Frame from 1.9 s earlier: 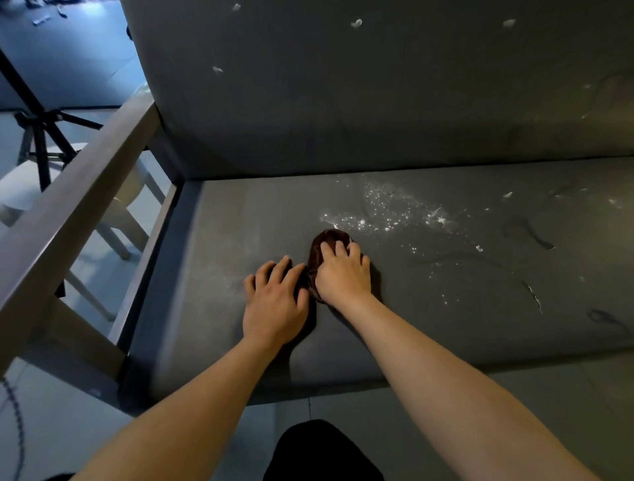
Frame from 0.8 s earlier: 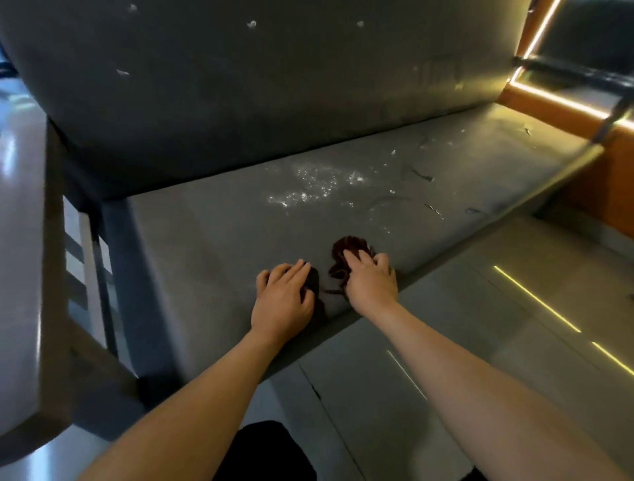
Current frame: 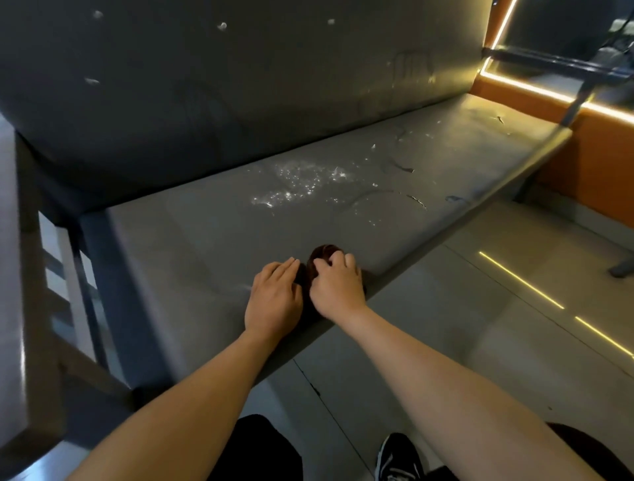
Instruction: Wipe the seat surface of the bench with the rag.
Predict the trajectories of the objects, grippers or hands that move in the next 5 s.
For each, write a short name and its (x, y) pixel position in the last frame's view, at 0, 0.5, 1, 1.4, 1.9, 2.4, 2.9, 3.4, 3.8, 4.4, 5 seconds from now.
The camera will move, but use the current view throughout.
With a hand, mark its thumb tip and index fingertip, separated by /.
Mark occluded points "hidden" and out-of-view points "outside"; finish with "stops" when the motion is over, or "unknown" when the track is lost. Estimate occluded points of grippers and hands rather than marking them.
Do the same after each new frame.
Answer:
dark maroon rag: (324, 261) (322, 258) (338, 255) (343, 259) (356, 267) (347, 265) (354, 297) (358, 303) (389, 276) (341, 268) (238, 207)
left hand: (294, 281)/(295, 259) (298, 279)/(295, 259) (296, 283)/(295, 259) (296, 285)/(296, 261) (318, 296)/(322, 273) (321, 292)/(321, 270) (323, 297)/(319, 277) (326, 297)/(321, 276) (323, 297)/(323, 276) (319, 281)/(320, 264) (242, 212)/(235, 195)
right hand: (318, 275)/(318, 261) (314, 265)/(315, 264) (331, 260)/(333, 262) (345, 259)/(344, 246) (359, 290)/(352, 262) (356, 294)/(347, 270) (343, 314)/(346, 297) (351, 311)/(356, 293) (384, 281)/(390, 261) (352, 263)/(354, 241) (293, 218)/(287, 211)

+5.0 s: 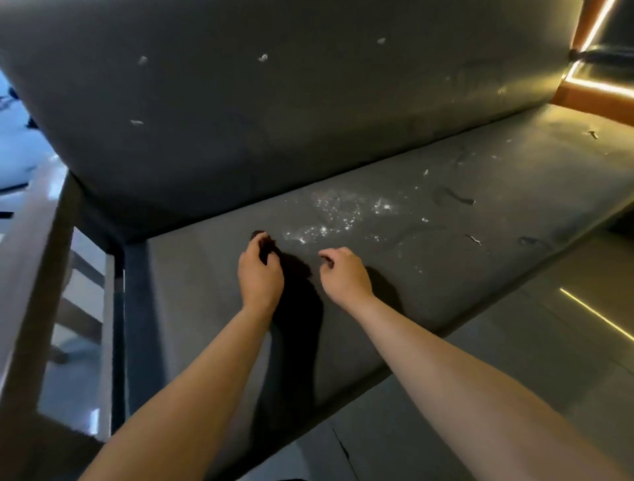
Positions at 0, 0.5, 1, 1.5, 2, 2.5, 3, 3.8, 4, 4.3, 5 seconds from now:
dark maroon rag: (266, 248) (283, 214) (270, 199) (307, 212) (298, 203) (292, 204) (301, 221) (328, 248) (356, 269) (322, 257) (399, 278)
left hand: (269, 254)/(264, 234) (287, 232)/(291, 214) (278, 219)/(280, 198) (306, 224)/(315, 213) (300, 213)/(307, 203) (293, 216)/(297, 202) (300, 239)/(305, 219) (327, 263)/(334, 248) (347, 288)/(360, 270) (322, 274)/(323, 253) (393, 271)/(404, 271)
right hand: (324, 261)/(319, 252) (320, 248)/(316, 227) (322, 247)/(319, 231) (326, 247)/(323, 231) (323, 249)/(319, 237) (323, 247)/(320, 236) (343, 267)/(346, 255) (352, 283)/(359, 268) (368, 289)/(363, 281) (368, 289)/(367, 275) (400, 285)/(397, 254)

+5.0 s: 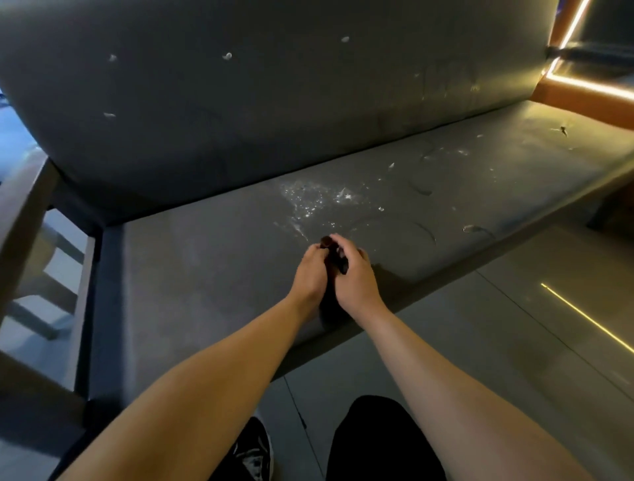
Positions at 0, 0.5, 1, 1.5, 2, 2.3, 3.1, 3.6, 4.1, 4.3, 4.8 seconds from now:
dark maroon rag: (334, 257) (352, 247) (364, 240) (378, 246) (407, 264) (385, 290) (375, 284) (353, 253) (325, 247) (313, 247) (315, 243)
left hand: (328, 250)/(339, 251) (306, 275)/(299, 252) (307, 276)/(297, 252) (310, 282)/(312, 257) (359, 296)/(361, 269) (360, 295)/(361, 275) (361, 290)/(362, 266) (350, 246)/(353, 248) (303, 202)/(316, 229) (295, 196)/(309, 218) (288, 200)/(300, 210)
right hand: (335, 263)/(334, 235) (345, 258)/(340, 246) (359, 254)/(356, 238) (378, 266)/(374, 246) (421, 289)/(411, 262) (376, 311)/(371, 289) (376, 296)/(366, 283) (366, 255)/(365, 233) (335, 224)/(340, 239) (314, 230)/(324, 215) (339, 214)/(338, 213)

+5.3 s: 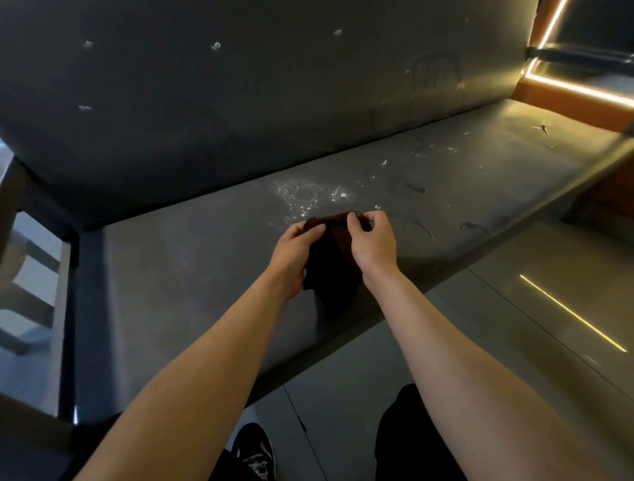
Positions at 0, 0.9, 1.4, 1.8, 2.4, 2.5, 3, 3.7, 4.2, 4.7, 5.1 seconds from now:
dark maroon rag: (333, 250) (344, 240) (314, 250) (296, 246) (295, 233) (301, 236) (301, 231) (318, 244) (290, 237) (368, 263) (364, 234)
left hand: (323, 229)/(323, 228) (343, 247)/(343, 225) (300, 227)/(290, 225) (285, 243)/(285, 228) (307, 240)/(308, 230) (315, 247)/(318, 234) (313, 240)/(313, 229) (334, 255)/(332, 240) (310, 246)/(304, 231) (374, 274)/(381, 252) (340, 239)/(333, 213)
right hand: (355, 212)/(358, 217) (363, 218)/(354, 197) (325, 231)/(319, 234) (312, 230)/(306, 242) (334, 242)/(334, 222) (338, 242)/(336, 224) (342, 243)/(337, 227) (362, 249)/(361, 236) (368, 254)/(365, 245) (386, 249)/(383, 236) (379, 230)/(375, 217)

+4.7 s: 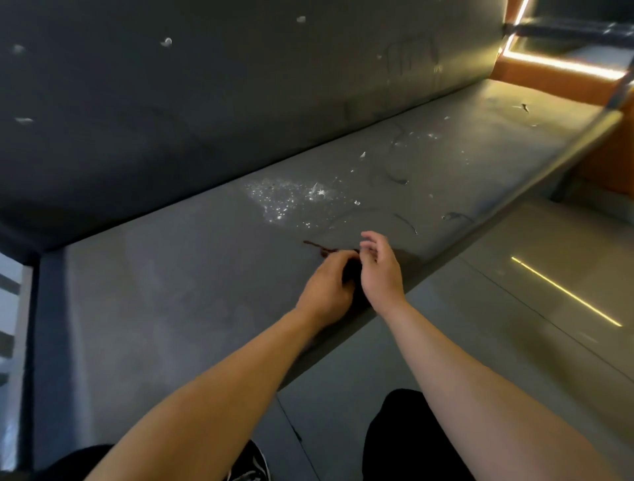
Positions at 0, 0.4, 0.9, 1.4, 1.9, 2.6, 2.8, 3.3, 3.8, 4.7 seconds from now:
dark maroon rag: (347, 265) (342, 233) (300, 222) (357, 217) (393, 233) (391, 223) (363, 244) (389, 255) (429, 259) (374, 319)
left hand: (354, 276)/(360, 253) (316, 241)/(308, 214) (300, 251)/(289, 230) (303, 255)/(299, 233) (336, 270)/(336, 248) (355, 263)/(352, 238) (354, 263)/(353, 240) (367, 275)/(367, 254) (376, 284)/(376, 257) (311, 290)/(320, 273)
right hand: (366, 249)/(362, 234) (357, 229)/(352, 215) (297, 231)/(290, 223) (354, 236)/(349, 219) (397, 254)/(389, 233) (393, 239)/(384, 225) (373, 253)/(357, 240) (400, 274)/(387, 257) (421, 280)/(421, 255) (363, 324)/(367, 309)

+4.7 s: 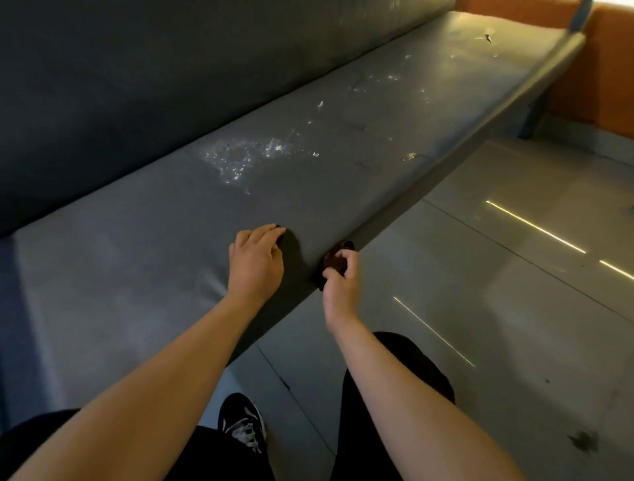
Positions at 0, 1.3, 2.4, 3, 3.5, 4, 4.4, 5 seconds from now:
dark maroon rag: (336, 264) (234, 204) (196, 139) (187, 138) (217, 148) (204, 141) (187, 142) (250, 164)
left hand: (270, 243)/(279, 227) (233, 196)/(227, 189) (195, 143)/(198, 135) (194, 145)/(195, 133) (212, 152)/(215, 144) (211, 143)/(211, 143) (187, 147)/(186, 140) (249, 173)/(255, 163)
right hand: (326, 271)/(328, 256) (241, 185)/(227, 192) (264, 166)/(250, 160) (263, 169)/(250, 155) (247, 169)/(248, 170) (247, 168)/(250, 162) (257, 171)/(253, 159) (278, 162)/(275, 144)

